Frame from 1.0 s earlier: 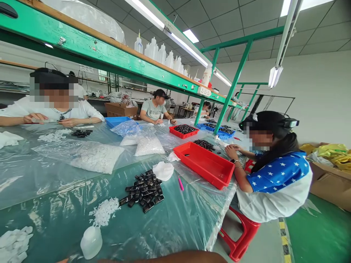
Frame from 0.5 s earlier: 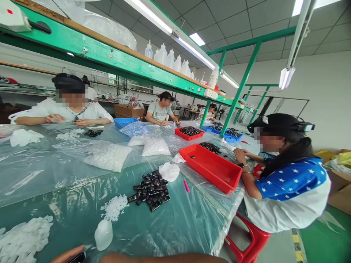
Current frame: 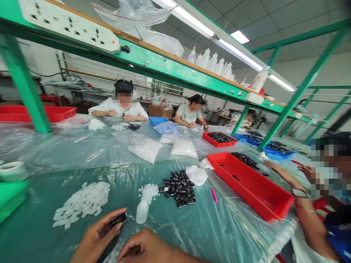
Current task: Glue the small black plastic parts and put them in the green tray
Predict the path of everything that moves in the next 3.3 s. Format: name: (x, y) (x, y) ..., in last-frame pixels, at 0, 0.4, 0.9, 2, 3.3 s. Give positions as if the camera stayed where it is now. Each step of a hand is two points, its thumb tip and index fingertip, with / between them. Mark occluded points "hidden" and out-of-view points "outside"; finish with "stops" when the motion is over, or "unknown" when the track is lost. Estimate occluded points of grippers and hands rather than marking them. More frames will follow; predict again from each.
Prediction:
small black plastic part: (117, 220) (120, 215) (122, 215) (129, 223) outside
left hand: (122, 221)/(126, 210) (115, 226)/(122, 206) (116, 226)/(120, 206) (127, 234)/(133, 217) (107, 202)/(97, 179)

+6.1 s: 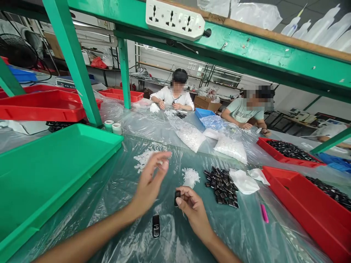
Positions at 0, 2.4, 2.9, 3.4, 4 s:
right hand: (179, 199)/(177, 193) (187, 196)/(185, 185) (185, 199)/(182, 188) (185, 204)/(180, 190) (205, 187)/(201, 179)

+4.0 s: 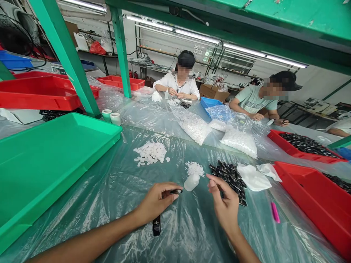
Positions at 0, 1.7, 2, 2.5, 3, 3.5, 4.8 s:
small black plastic part: (175, 192) (170, 187) (171, 200) (168, 218) (166, 188) (171, 190) (172, 191)
translucent glue bottle: (191, 182) (191, 182) (191, 182) (191, 182) (191, 182) (191, 182) (196, 196)
white tissue: (253, 178) (284, 166) (195, 197) (204, 196) (223, 150) stops
left hand: (180, 195)/(185, 188) (178, 192)/(182, 184) (183, 208)/(186, 200) (184, 224)/(192, 217) (177, 193)/(179, 188) (177, 193)/(180, 186) (176, 196)/(181, 186)
right hand: (211, 184)/(207, 176) (281, 164)/(278, 166) (206, 204)/(204, 202) (215, 197)/(207, 186) (231, 151)/(229, 148) (198, 188)/(198, 174) (198, 195)/(193, 190)

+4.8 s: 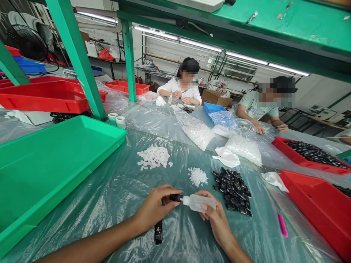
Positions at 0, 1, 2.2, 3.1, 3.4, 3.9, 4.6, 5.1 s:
left hand: (179, 203)/(185, 193) (179, 204)/(185, 196) (180, 207)/(182, 202) (180, 205)/(188, 195) (180, 205)/(187, 196) (181, 202)/(185, 195) stops
right hand: (202, 202)/(197, 197) (201, 205)/(198, 198) (200, 210)/(199, 200) (202, 208)/(200, 199) (203, 208)/(200, 200) (211, 201)/(203, 192) (204, 207)/(200, 198) (203, 208)/(200, 198)

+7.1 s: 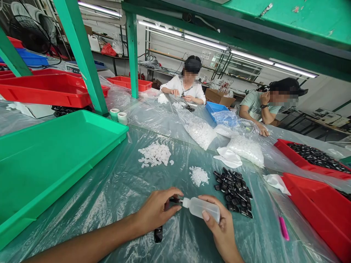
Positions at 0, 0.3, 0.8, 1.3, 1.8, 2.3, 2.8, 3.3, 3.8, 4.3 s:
right hand: (203, 210)/(200, 200) (205, 209)/(201, 200) (203, 212)/(201, 202) (204, 211)/(201, 202) (209, 207)/(204, 198) (204, 212)/(201, 201) (203, 210)/(201, 201) (203, 212)/(201, 202) (204, 212)/(200, 202) (210, 206)/(203, 198)

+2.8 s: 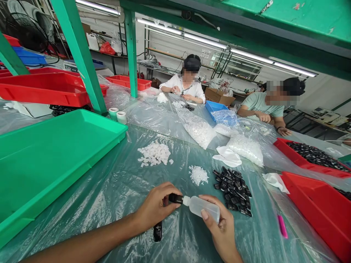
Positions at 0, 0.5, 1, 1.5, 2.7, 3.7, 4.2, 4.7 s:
translucent glue bottle: (203, 208) (203, 208) (203, 210) (206, 206) (203, 208) (203, 207) (206, 205) (209, 194)
right hand: (203, 209)/(200, 200) (203, 211)/(200, 201) (204, 211)/(200, 201) (209, 205)/(203, 197) (202, 210)/(201, 200) (202, 210)/(201, 200) (209, 205)/(202, 197) (207, 200)/(207, 187)

